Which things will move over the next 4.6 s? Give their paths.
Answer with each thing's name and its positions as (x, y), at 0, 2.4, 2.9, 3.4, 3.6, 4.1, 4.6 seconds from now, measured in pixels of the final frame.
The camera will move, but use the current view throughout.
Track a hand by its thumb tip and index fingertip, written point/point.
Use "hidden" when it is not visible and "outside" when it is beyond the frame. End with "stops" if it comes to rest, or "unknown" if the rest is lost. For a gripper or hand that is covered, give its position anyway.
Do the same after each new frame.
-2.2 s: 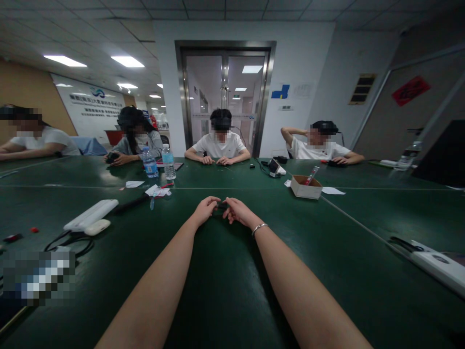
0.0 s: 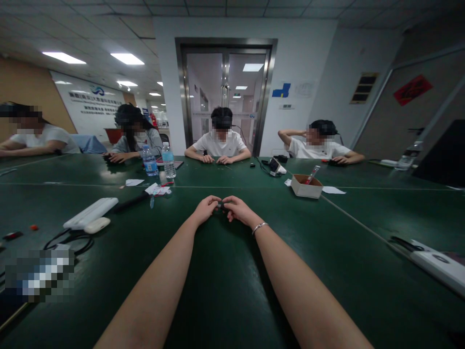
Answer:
small round black part: (221, 206) hidden hidden (28, 320) stops
small round black part: hidden (327, 249) (231, 204) (231, 205) (228, 205) (230, 209) (226, 209)
right hand: (224, 204)/(223, 202) (321, 250)/(311, 247) (228, 212)/(227, 206) (227, 211)/(227, 206) (225, 212)/(226, 206) (226, 214)/(226, 208) (230, 208)/(227, 203)

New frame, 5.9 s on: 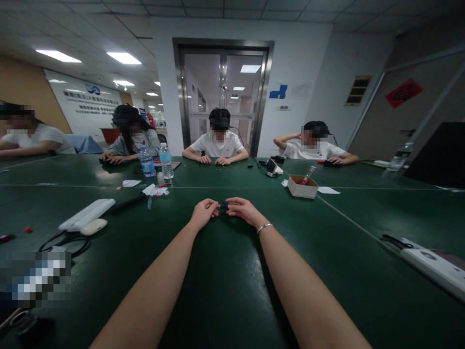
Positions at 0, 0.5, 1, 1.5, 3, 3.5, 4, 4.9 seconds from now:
left hand: (218, 202)/(218, 205) (220, 202)/(217, 207) (219, 203)/(217, 209) (218, 203)/(217, 214) (216, 201)/(215, 213) (218, 203)/(216, 212) (216, 202)/(215, 215) (219, 206)/(218, 206)

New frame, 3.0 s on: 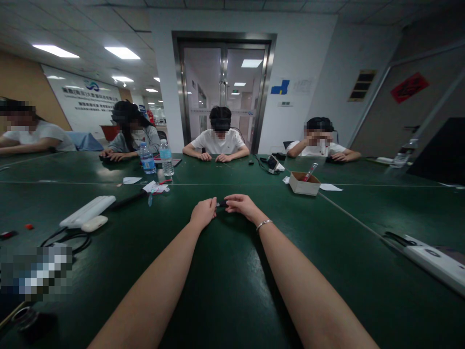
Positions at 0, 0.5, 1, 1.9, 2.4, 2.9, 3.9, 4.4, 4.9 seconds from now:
left hand: (217, 198)/(216, 210) (218, 200)/(217, 209) (217, 199)/(216, 212) (220, 203)/(219, 203) stops

